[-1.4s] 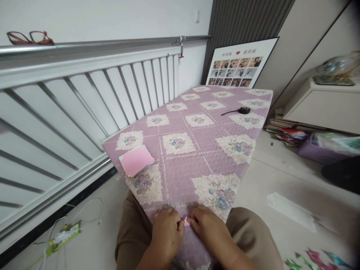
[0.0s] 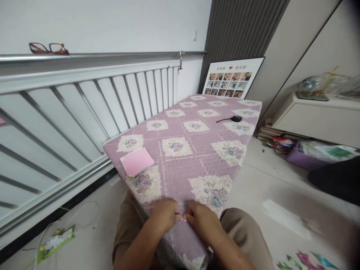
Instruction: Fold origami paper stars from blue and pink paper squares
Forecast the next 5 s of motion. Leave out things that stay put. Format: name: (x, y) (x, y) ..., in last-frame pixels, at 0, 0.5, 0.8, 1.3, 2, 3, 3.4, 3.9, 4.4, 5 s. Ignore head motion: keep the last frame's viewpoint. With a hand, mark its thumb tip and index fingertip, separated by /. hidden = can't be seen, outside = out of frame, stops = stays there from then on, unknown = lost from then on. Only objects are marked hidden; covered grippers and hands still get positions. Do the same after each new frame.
left hand: (183, 218)/(177, 217) (183, 217)/(177, 216) (181, 219)/(177, 217) (180, 219)/(176, 217) (177, 222)/(175, 221) (180, 219)/(183, 223) (175, 212)/(178, 216) (173, 212)/(175, 215) (175, 219)/(181, 212) (176, 216)/(182, 207)
right hand: (188, 214)/(189, 216) (189, 214)/(191, 218) (193, 218)/(193, 217) (192, 216)/(194, 214) (196, 217)/(196, 217) (186, 219)/(190, 228) (190, 213)/(191, 219) (193, 210)/(194, 217) (194, 217)/(190, 215) (187, 209)/(182, 209)

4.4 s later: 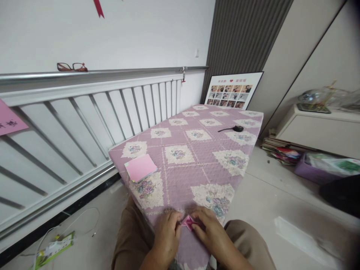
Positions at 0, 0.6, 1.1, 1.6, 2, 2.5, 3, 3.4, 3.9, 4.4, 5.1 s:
left hand: (176, 226)/(183, 219) (178, 224)/(184, 215) (180, 225)/(187, 218) (182, 226)/(187, 218) (185, 223)/(189, 223) (186, 223)/(190, 225) (187, 224)/(190, 224) (181, 227)/(187, 218) (179, 223)/(186, 222) (176, 219)/(180, 222) (178, 221)/(182, 225)
right hand: (195, 224)/(191, 223) (189, 217)/(184, 216) (201, 220)/(195, 215) (198, 219)/(194, 220) (200, 221)/(197, 223) (198, 222)/(198, 227) (198, 224)/(195, 222) (195, 222)/(193, 221) (194, 218)/(194, 223) (197, 213)/(198, 222) (192, 229)/(187, 214)

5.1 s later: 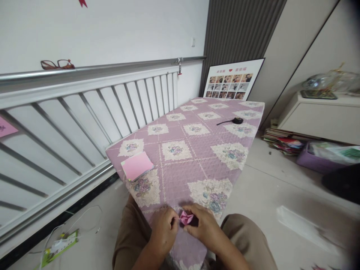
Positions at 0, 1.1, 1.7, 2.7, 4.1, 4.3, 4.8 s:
left hand: (174, 218)/(178, 222) (173, 219)/(177, 223) (171, 224)/(178, 216) (182, 215)/(185, 216) (171, 218)/(176, 212) (172, 221)/(178, 214) (177, 220)/(181, 220)
right hand: (188, 226)/(182, 211) (185, 219)/(187, 223) (191, 224)/(187, 211) (192, 218)/(191, 219) (195, 215)/(193, 218) (195, 215)/(192, 217) (193, 213)/(193, 220)

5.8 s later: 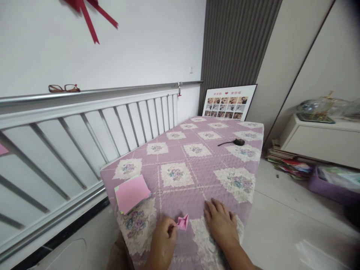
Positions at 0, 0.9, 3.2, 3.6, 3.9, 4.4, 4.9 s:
small folded pink origami piece: (183, 222) (175, 172) stops
pink paper square: (133, 194) (133, 194) (133, 189) (133, 190) (134, 190) (175, 212) (176, 213)
left hand: (172, 228)/(176, 230) (171, 174)/(172, 175) (136, 199)/(138, 195) (132, 194)/(134, 197) (131, 193)/(131, 195) (173, 226)/(174, 227) (175, 229)/(177, 230)

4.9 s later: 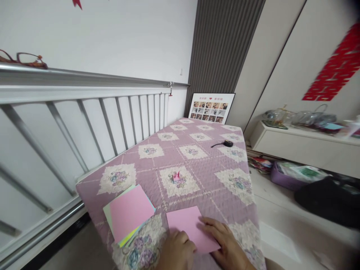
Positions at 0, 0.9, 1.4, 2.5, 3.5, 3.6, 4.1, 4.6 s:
pink paper square: (191, 231) (191, 240) stops
left hand: (193, 253)/(195, 253) (190, 261)/(195, 239) (200, 268)/(203, 249) (195, 266)/(200, 243) (196, 264)/(202, 246) (196, 264)/(202, 246) (196, 264)/(201, 245) (192, 265)/(200, 245)
right hand: (209, 242)/(200, 228) (206, 239)/(205, 239) (205, 236)/(205, 221) (204, 234)/(204, 223) (203, 234)/(204, 223) (204, 235)/(204, 223) (203, 234)/(204, 224) (210, 231)/(208, 221)

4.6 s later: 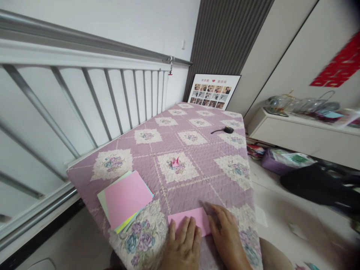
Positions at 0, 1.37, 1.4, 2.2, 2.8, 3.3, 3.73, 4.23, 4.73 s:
pink paper square: (189, 224) (187, 226) (187, 226) (188, 227) (189, 225) (188, 223) (199, 213) (214, 173) (208, 175)
left hand: (191, 247)/(199, 228) outside/(179, 245) outside/(179, 246) (170, 257)/(176, 244) (175, 239)/(177, 235) (172, 244)/(177, 231) (192, 224)/(196, 218) (201, 160)/(199, 162) (206, 162)/(202, 166)
right hand: (210, 217)/(208, 207) (200, 232)/(205, 228) (201, 231)/(207, 229) (192, 244)/(186, 228) (188, 232)/(189, 234) (189, 233)/(187, 235) (204, 214)/(203, 218) (223, 173)/(219, 173) (217, 175)/(212, 173)

